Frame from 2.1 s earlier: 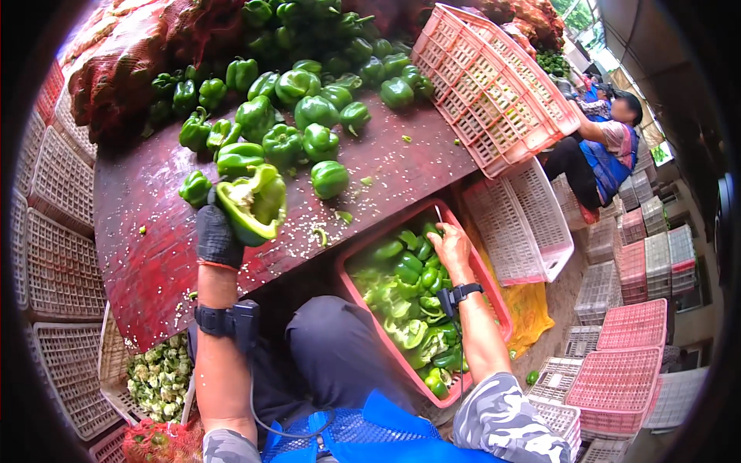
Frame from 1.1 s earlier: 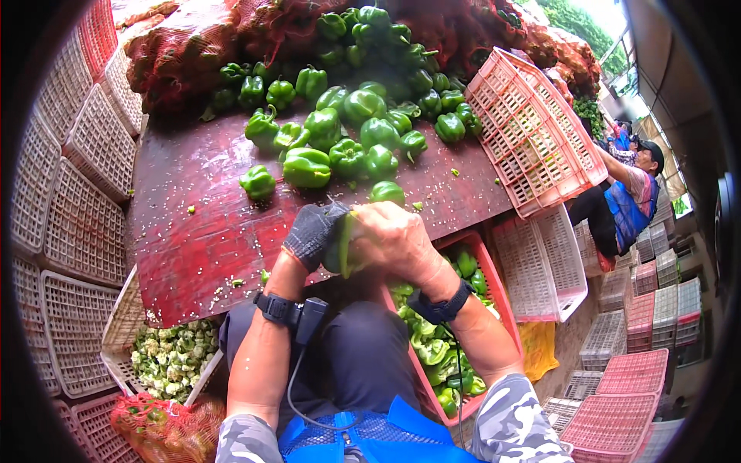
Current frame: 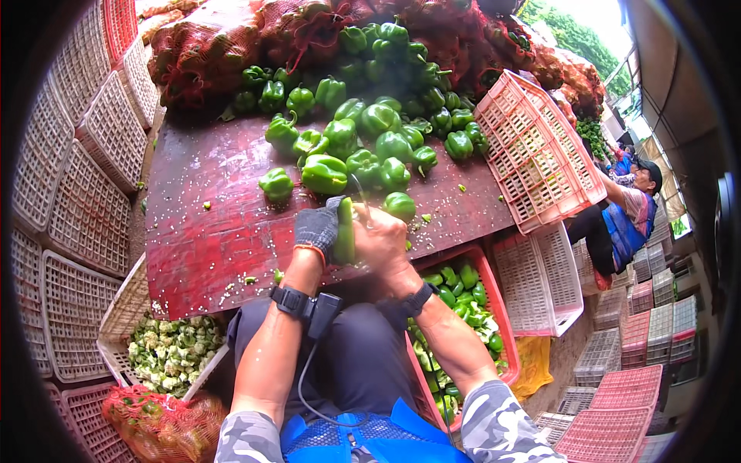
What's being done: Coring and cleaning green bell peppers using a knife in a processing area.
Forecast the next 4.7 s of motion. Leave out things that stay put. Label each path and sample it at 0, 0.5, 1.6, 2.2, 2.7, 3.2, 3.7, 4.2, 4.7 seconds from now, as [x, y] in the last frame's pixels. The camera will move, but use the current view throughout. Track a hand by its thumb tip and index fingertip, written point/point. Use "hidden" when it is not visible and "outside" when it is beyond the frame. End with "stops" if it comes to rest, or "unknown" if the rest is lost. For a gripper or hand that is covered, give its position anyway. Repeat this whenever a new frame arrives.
curved knife: [360, 197] [351, 197] [372, 192] [375, 212] [505, 273] [484, 254] [480, 255] [515, 251] [494, 250]
large cut green pepper: [344, 231] [342, 230] [328, 222] [350, 241] [486, 267] [468, 266] [468, 265] [470, 263] hidden
left hand: [335, 209]/[333, 205] [335, 210]/[338, 200] [320, 219]/[322, 202] [338, 210]/[347, 198] [297, 209]/[315, 191] [304, 212]/[322, 196] [305, 216]/[322, 199] [298, 211]/[318, 194] [310, 213]/[328, 197]
right hand: [352, 217]/[353, 206] [353, 217]/[355, 212] [368, 202]/[368, 186] [378, 230]/[354, 236] [484, 270]/[490, 268] [470, 270]/[486, 252] [464, 271]/[478, 256] [498, 253]/[502, 256] [477, 257]/[482, 257]

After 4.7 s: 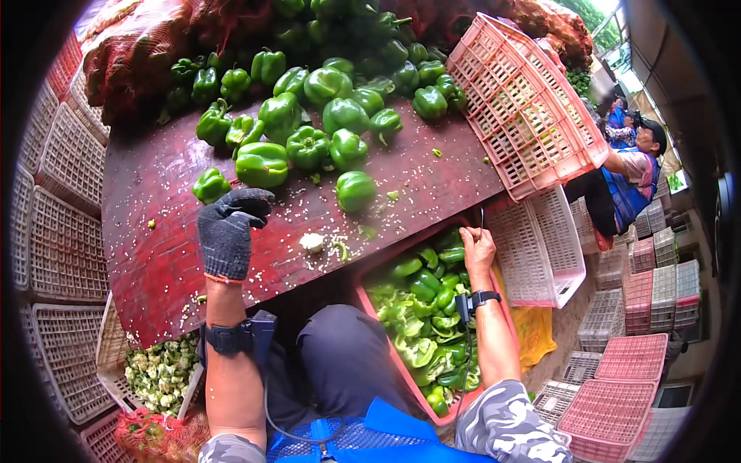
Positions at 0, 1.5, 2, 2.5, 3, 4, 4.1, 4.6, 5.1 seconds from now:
curved knife: [482, 220] [356, 196] [365, 194] [346, 207] [329, 220] [334, 198] [327, 196] [338, 191] [349, 196]
round green bell pepper: [355, 191] [300, 211] [311, 215] [308, 229] [301, 209] [299, 210] [301, 207] [299, 211] [302, 218]
left hand: [245, 217]/[263, 195] [313, 207]/[297, 181] [316, 223]/[314, 177] [318, 225]/[323, 213] [307, 209]/[298, 190] [308, 211]/[301, 186] [316, 215]/[301, 186] [312, 216]/[303, 194] [307, 219]/[299, 221]
right hand: [463, 230]/[469, 228] [338, 210]/[319, 206] [323, 234]/[327, 197] [329, 254]/[311, 207] [328, 238]/[333, 250] [303, 228]/[319, 181] [302, 222]/[316, 180] [305, 223]/[306, 199] [313, 225]/[310, 207]

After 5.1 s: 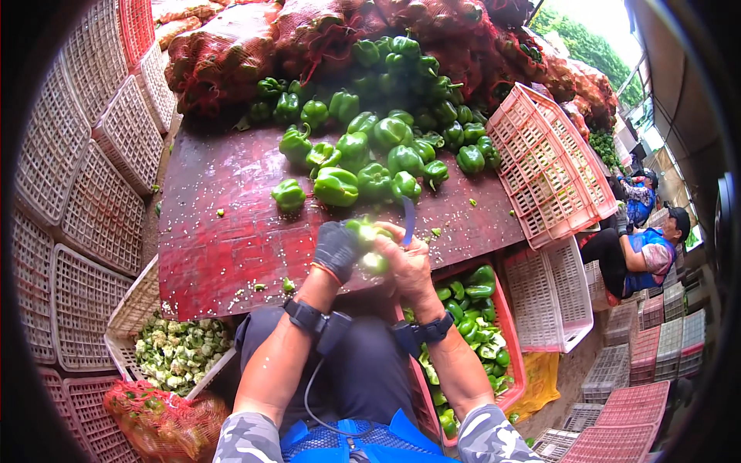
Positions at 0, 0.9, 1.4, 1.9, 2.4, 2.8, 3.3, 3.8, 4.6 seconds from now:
curved knife: [409, 222] [366, 218] [356, 214] [364, 207] [394, 189] [374, 195] [396, 220] [495, 281] [404, 219]
round green bell pepper: [365, 235] [361, 238] [357, 237] [352, 231] [336, 229] [322, 218] [370, 237] [475, 291] hidden
left hand: [365, 239]/[357, 240] [350, 249]/[352, 242] [348, 246]/[347, 241] [356, 244]/[349, 240] [339, 230]/[339, 218] [311, 208]/[321, 196] [355, 240]/[367, 216] [308, 238]/[327, 225] [308, 227]/[328, 217]
right hand: [378, 240]/[375, 226] [368, 254]/[367, 221] [366, 247]/[366, 229] [361, 237]/[364, 218] [362, 203]/[366, 201] [346, 218]/[355, 204] [369, 249]/[371, 237] [479, 299]/[483, 287] [390, 250]/[408, 229]

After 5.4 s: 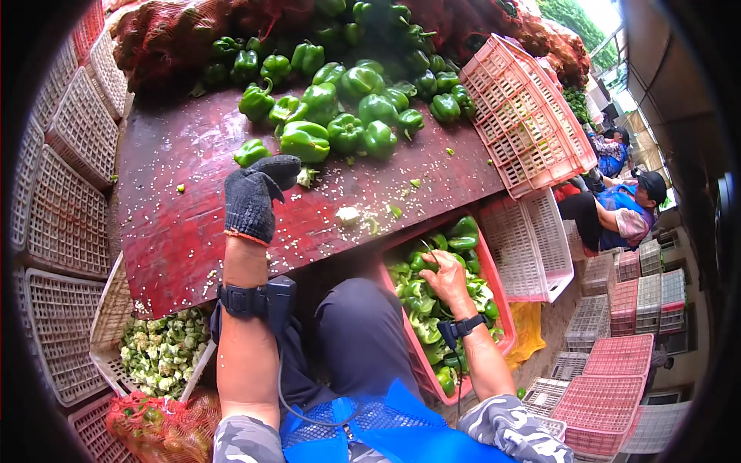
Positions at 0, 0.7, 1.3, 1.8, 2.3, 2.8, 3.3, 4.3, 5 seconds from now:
curved knife: [428, 248] [386, 124] [402, 172] [373, 183] [355, 221] [379, 170] [391, 175] [450, 204] [409, 197]
green bell pepper: [379, 139] [382, 137] [351, 174] [328, 178] [315, 176] [340, 187] [349, 191] [354, 216] [354, 203]
left hand: [258, 208]/[279, 196] [262, 174]/[283, 163] [360, 179]/[347, 156] [341, 170]/[322, 160] [314, 172]/[320, 166] [328, 190]/[328, 160] [354, 199]/[350, 178] [340, 222]/[342, 216] [351, 221]/[347, 215]
right hand: [422, 274]/[426, 255] [377, 149]/[394, 124] [365, 199]/[372, 158] [369, 198]/[360, 210] [362, 237]/[359, 231] [351, 191]/[361, 171] [359, 200]/[361, 182] [428, 229]/[440, 205] [372, 208]/[368, 189]

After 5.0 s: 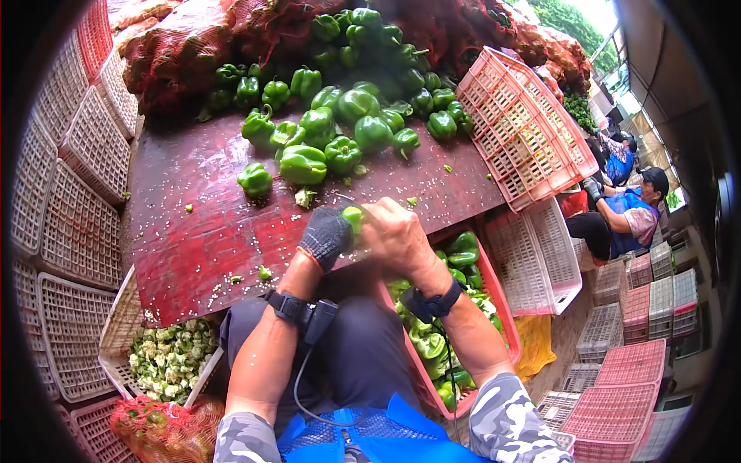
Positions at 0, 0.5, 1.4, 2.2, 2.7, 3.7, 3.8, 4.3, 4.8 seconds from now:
curved knife: [402, 215] [366, 211] [355, 199] [363, 194] [366, 178] hidden hidden [479, 265] [506, 241]
green bell pepper: [352, 222] [348, 216] [340, 221] [339, 223] [332, 218] [405, 251] [447, 260] [472, 279] hidden
left hand: [349, 239]/[345, 234] [340, 231]/[335, 234] [336, 226]/[331, 226] [337, 227]/[331, 224] [339, 223]/[339, 209] [359, 240]/[370, 206] [340, 235]/[357, 203] [293, 226]/[314, 193] [268, 205]/[279, 178]
right hand: [366, 226]/[361, 208] [358, 217]/[353, 203] [350, 216]/[346, 205] [348, 219]/[345, 207] [359, 196]/[358, 181] [429, 238]/[405, 238] [470, 254]/[451, 250] [471, 275]/[479, 268] [488, 255]/[501, 249]

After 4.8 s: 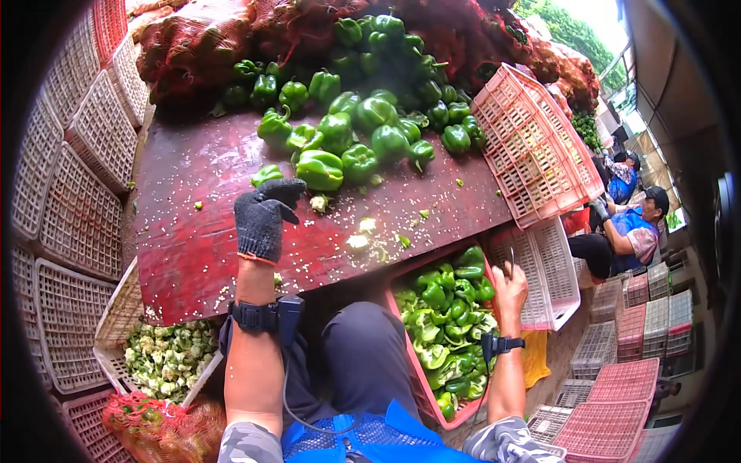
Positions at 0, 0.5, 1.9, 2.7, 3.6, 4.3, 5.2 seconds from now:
curved knife: [512, 258] hidden [357, 205] hidden [391, 205] [393, 187] [362, 182]
lobed green bell pepper: [359, 163] [356, 159] [333, 212] [342, 224] [330, 206] [317, 202] [327, 205]
left hand: [283, 209]/[296, 183] [285, 208]/[299, 186] [337, 209]/[332, 190] [335, 219]/[336, 204] [332, 209]/[332, 196] [316, 201]/[319, 189] [331, 227]/[338, 197]
right hand: [494, 271]/[506, 265] [352, 177]/[371, 140] [360, 219]/[358, 241] [345, 242]/[354, 196] [351, 234]/[357, 209] [382, 202]/[391, 179] [336, 220]/[337, 207]

